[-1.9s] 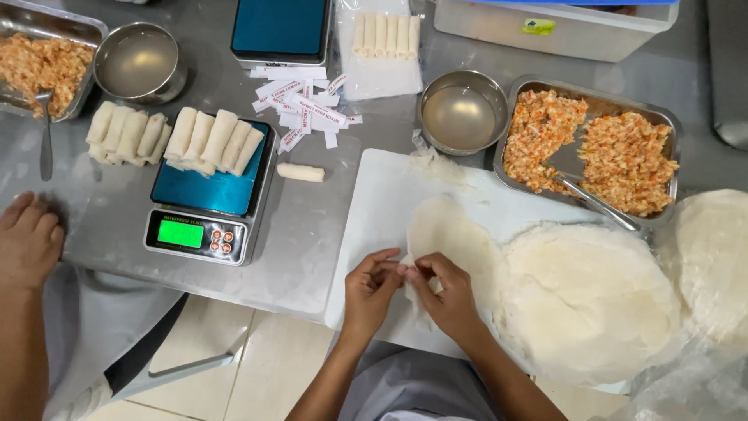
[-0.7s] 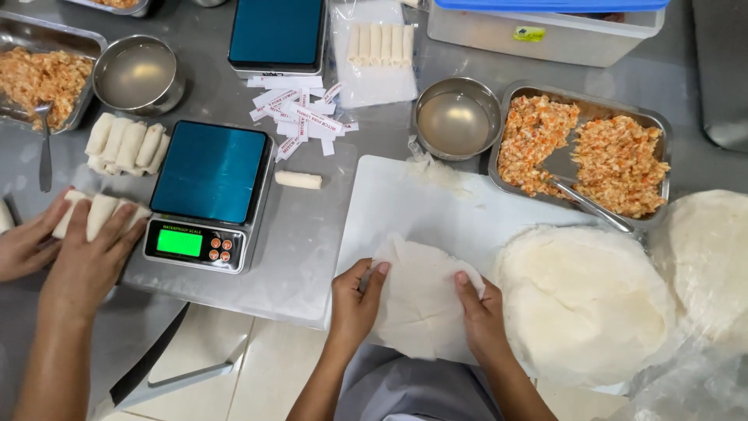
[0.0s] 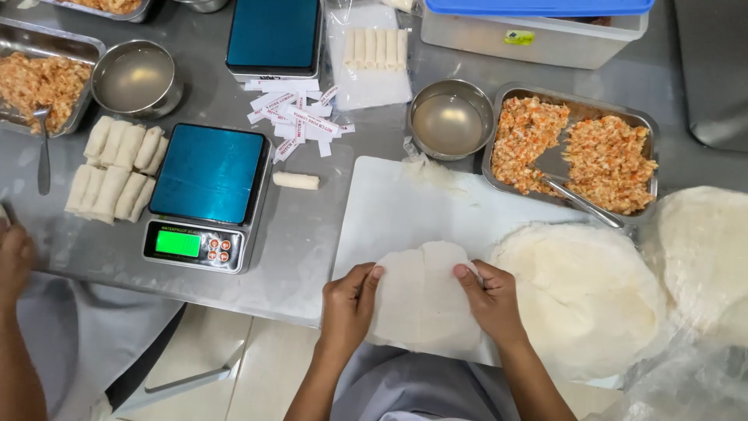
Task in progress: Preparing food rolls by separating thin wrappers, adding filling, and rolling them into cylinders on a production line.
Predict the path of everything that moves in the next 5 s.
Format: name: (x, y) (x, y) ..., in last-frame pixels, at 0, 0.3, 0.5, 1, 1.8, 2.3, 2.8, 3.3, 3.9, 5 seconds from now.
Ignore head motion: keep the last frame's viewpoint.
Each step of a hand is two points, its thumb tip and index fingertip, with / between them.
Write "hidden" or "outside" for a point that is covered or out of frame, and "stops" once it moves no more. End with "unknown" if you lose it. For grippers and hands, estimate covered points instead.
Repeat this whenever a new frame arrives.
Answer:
thin translucent wrapper: (418, 296) (398, 289) (386, 282) (338, 280) hidden hidden hidden hidden hidden hidden
thin translucent wrapper: (442, 292) (464, 286) (484, 281) (531, 275) hidden hidden hidden hidden hidden hidden
stack of round wrappers: (577, 299) (577, 299) (577, 299) (577, 299) (561, 298) (578, 301) (584, 302) (589, 308) (579, 348) (620, 312)
left hand: (378, 274)/(383, 271) (359, 269)/(365, 268) (337, 261)/(346, 262) (325, 274)/(334, 266) (408, 304)/(407, 276) (513, 287)/(485, 260) (554, 285)/(506, 234) (560, 275)/(560, 250) (591, 319)/(581, 292) (541, 307)/(526, 275)
right hand: (458, 267)/(488, 293) (488, 264)/(512, 295) (521, 258)/(551, 294) (546, 265)/(542, 268) (626, 292)/(644, 267) (553, 319)/(572, 284) (555, 315)/(571, 286) (569, 318)/(586, 281) (679, 313)/(677, 252) (574, 372)/(568, 325)

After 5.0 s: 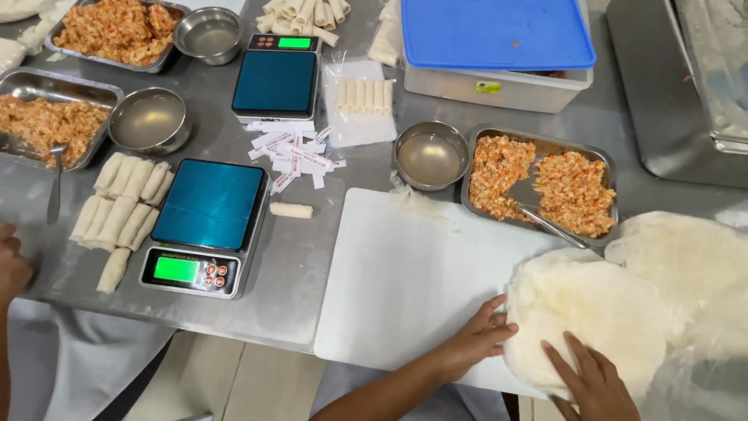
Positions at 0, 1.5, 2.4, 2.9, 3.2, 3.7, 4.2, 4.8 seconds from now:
thin spring roll wrapper: hidden hidden hidden hidden (593, 348) (600, 349) (459, 316) (423, 349)
left hand: (517, 327)/(504, 299) (542, 352)/(550, 356) (546, 364)/(530, 369) (558, 353)/(567, 364) (580, 347)/(583, 335) (590, 331)/(581, 322) (464, 309)/(466, 269) (404, 337)/(400, 343)
right hand: (559, 398)/(547, 348) (568, 375)/(556, 357) (549, 377)/(558, 352) (568, 371)/(559, 362) (614, 367)/(602, 359) (630, 329)/(632, 333) (442, 342)/(452, 281) (448, 343)/(433, 325)

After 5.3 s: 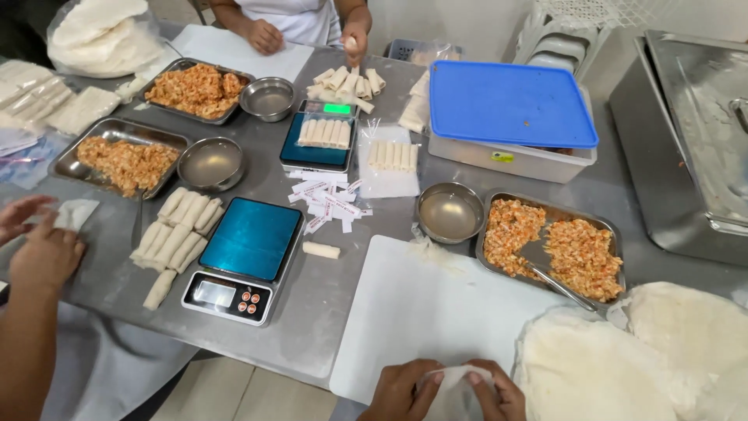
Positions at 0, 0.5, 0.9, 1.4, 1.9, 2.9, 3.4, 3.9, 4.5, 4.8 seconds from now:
thin spring roll wrapper: (453, 393) (463, 386) (467, 389) (440, 356) (436, 352) stops
left hand: (439, 375)/(442, 370) (423, 362)/(428, 368) (435, 373)/(437, 371) (401, 325)/(402, 320) (419, 352)/(414, 325) (432, 384)/(406, 333) stops
right hand: (471, 374)/(464, 371) (507, 366)/(507, 364) (506, 369)/(503, 370) (469, 313)/(467, 310) (443, 254)/(451, 231) (409, 333)/(404, 284) (444, 239)/(452, 226) (429, 341)/(427, 296) (414, 352)/(402, 304) (413, 354)/(401, 307)

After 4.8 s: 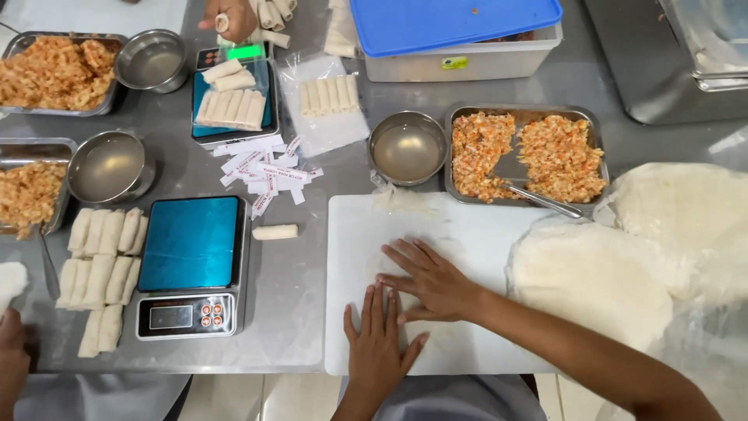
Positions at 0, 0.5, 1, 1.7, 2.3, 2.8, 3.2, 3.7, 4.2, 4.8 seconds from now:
metal fork: (543, 201) (536, 187) (557, 172) (558, 170) (567, 168) (560, 185) (594, 148) (568, 168) (496, 276) (456, 330)
portion of orange filling: hidden hidden hidden hidden hidden hidden hidden hidden (466, 274) (428, 332)
left hand: (426, 334)/(393, 291) (429, 343)/(390, 292) (424, 337)/(391, 294) (420, 332)/(390, 293) (419, 331)/(391, 294) (418, 328)/(390, 293) (416, 328)/(389, 293) (416, 329)/(390, 294) (423, 350)/(381, 301) (425, 354)/(397, 303)
right hand: (402, 311)/(377, 267) (535, 192)/(536, 192) (547, 172)/(589, 182) (561, 169)/(593, 185) (574, 169)/(588, 189) (556, 182)/(579, 199) (594, 149)/(612, 161) (573, 169)/(588, 189) (514, 281)/(524, 288) (472, 329)/(489, 333)

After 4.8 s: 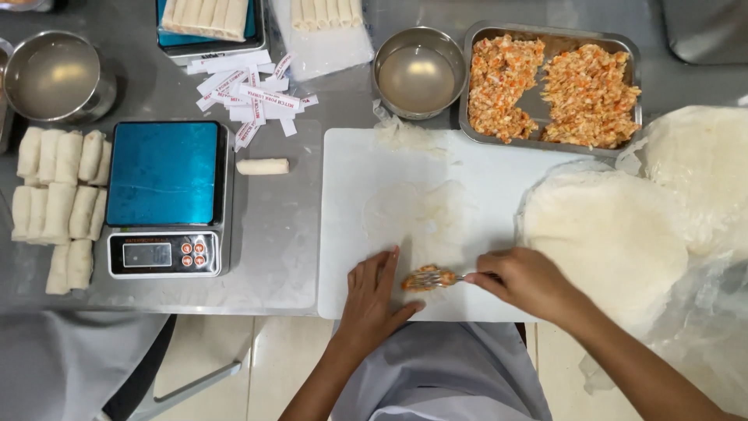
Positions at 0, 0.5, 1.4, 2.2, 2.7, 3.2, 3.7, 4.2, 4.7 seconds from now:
thin spring roll wrapper: (417, 239) (417, 239) (417, 239) (417, 239) (417, 239) (417, 239) (425, 228) (426, 233) (427, 223)
metal fork: (458, 278) (630, 124) (605, 107) (472, 268) (494, 264) (657, 143) stops
portion of orange filling: (428, 280) (426, 279) (426, 279) (428, 277) (430, 277) (430, 277) (428, 253) (428, 263) (429, 247)
left hand: (423, 301)/(397, 248) (423, 302)/(399, 252) (422, 301)/(399, 251) (406, 302)/(399, 308) (399, 294)/(401, 304) (398, 293)/(401, 302) (400, 245)/(403, 233) (400, 267)/(406, 249) (400, 269)/(403, 252)
right hand: (474, 278)/(490, 283) (639, 126)/(660, 141) (607, 105)/(631, 128) (486, 270)/(502, 272) (509, 257)/(522, 261) (591, 129)/(601, 139) (454, 252)/(447, 233) (457, 261)/(449, 248) (463, 269)/(450, 249)

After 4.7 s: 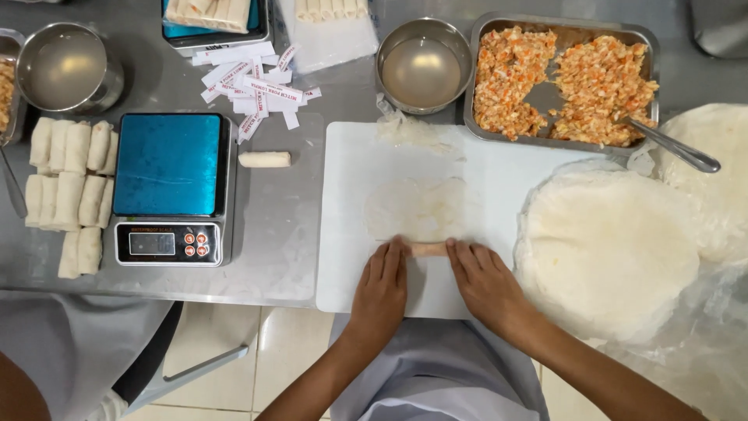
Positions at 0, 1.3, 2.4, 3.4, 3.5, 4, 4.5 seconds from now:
left hand: (398, 269)/(401, 253) (421, 258)/(430, 243) (426, 258)/(427, 252) (431, 261)/(428, 245) (435, 261)/(428, 241) (424, 259)/(425, 243) (409, 230)/(408, 233)
right hand: (462, 270)/(450, 250) (440, 242)/(429, 203) (437, 219)/(431, 169) (414, 212)/(393, 177) (414, 209)/(397, 161) (436, 259)/(429, 246) (428, 244)/(425, 240)

